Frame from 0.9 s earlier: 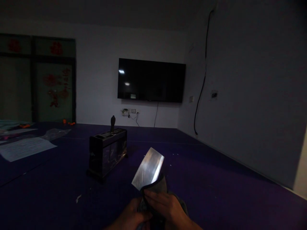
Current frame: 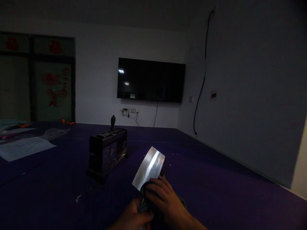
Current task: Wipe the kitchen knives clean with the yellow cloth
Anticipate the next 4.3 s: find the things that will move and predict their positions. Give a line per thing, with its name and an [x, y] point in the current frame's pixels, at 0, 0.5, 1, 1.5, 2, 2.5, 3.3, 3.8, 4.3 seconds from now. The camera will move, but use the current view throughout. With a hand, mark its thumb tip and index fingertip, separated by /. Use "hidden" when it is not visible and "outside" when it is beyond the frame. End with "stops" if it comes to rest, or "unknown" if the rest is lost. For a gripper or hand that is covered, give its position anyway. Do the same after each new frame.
right hand: [153, 205]/[144, 195] [153, 210]/[143, 198] [156, 213]/[143, 197] [163, 204]/[149, 184] [161, 208]/[148, 190] [158, 210]/[144, 197] [160, 210]/[145, 196] [161, 203]/[150, 185] [169, 199]/[155, 178]

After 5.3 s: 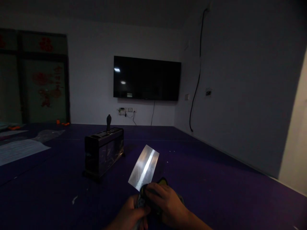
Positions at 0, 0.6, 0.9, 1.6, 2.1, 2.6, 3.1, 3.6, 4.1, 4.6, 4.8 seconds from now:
steel cleaver: [144, 172] [145, 173] [146, 173] [149, 177] stops
yellow and gray cloth: [158, 197] [155, 196] [157, 197] [164, 191] [160, 191] [159, 195] [164, 191] [162, 189] [164, 189] stops
left hand: [154, 204]/[150, 203] [153, 208]/[149, 202] [153, 210]/[149, 204] [155, 216]/[148, 213] [153, 213]/[147, 208] [152, 214]/[146, 205] [154, 217]/[148, 213] [154, 215]/[147, 212] [154, 218]/[147, 213] [151, 221]/[149, 214] [152, 220]/[149, 212]
right hand: [156, 208]/[143, 194] [153, 213]/[146, 190] [157, 193]/[148, 185] [170, 180]/[159, 166] [163, 186]/[151, 175] [160, 188]/[150, 183] [165, 182]/[156, 172] [165, 183]/[154, 171] [168, 180]/[159, 164] [171, 175]/[164, 161] [170, 177]/[161, 163]

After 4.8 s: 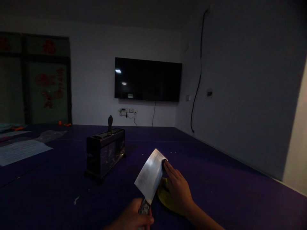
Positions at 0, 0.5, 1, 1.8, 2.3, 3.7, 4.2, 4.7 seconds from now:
yellow and gray cloth: [167, 192] [163, 190] [162, 194] [164, 198] stops
left hand: [153, 221]/[150, 214] [152, 221]/[150, 214] [154, 220]/[150, 213] [156, 221]/[152, 217] [154, 225]/[151, 216] [158, 225]/[152, 220] stops
right hand: [172, 178]/[162, 164] [166, 185]/[154, 172] [159, 191]/[148, 183] [153, 203]/[143, 196] [156, 198]/[145, 192] [154, 203]/[144, 194] stops

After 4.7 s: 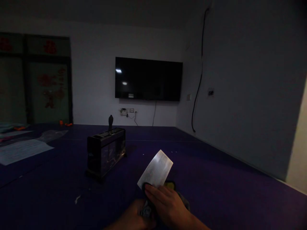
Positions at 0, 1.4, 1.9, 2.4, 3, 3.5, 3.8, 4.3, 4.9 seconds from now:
steel cleaver: [154, 178] [156, 183] [155, 183] [154, 183] [157, 179] [157, 180] [157, 180] [159, 183] [159, 182]
yellow and gray cloth: [166, 198] [171, 193] [169, 192] [166, 192] [165, 199] [165, 201] [165, 201] [166, 195] [163, 199]
left hand: [158, 227]/[153, 218] outside/[152, 223] outside/[152, 221] outside/[152, 220] [161, 215]/[159, 218] [166, 200]/[171, 208] [165, 201]/[169, 208] outside/[155, 224] [158, 223]/[155, 229]
right hand: [155, 201]/[145, 193] [174, 175]/[166, 162] [173, 178]/[162, 165] [167, 183]/[157, 170] [153, 200]/[144, 189] [152, 203]/[143, 192] [153, 203]/[143, 192] [164, 189]/[152, 176] [158, 194]/[146, 184]

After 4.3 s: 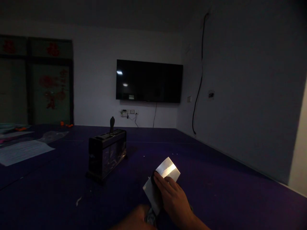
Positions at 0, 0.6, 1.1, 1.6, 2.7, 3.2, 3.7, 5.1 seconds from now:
yellow and gray cloth: [167, 198] [164, 202] [166, 197] [162, 200] [162, 202] [161, 201] stops
left hand: outside/[156, 227] [159, 227]/outside outside/[158, 226] [162, 225]/[159, 222] [161, 218]/[160, 215] [163, 229]/[158, 227] outside/[159, 226] [161, 225]/[160, 222]
right hand: [165, 191]/[153, 178] [159, 196]/[147, 186] [165, 188]/[153, 177] [160, 189]/[147, 182] [159, 190]/[146, 186] [160, 188]/[150, 181] [165, 186]/[153, 178] [164, 189]/[152, 179]

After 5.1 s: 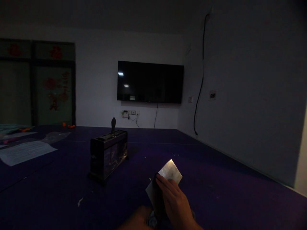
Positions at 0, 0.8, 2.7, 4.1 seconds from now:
left hand: [162, 227]/[161, 224] outside/[160, 229] [160, 225]/[160, 218] [159, 226]/[159, 219]

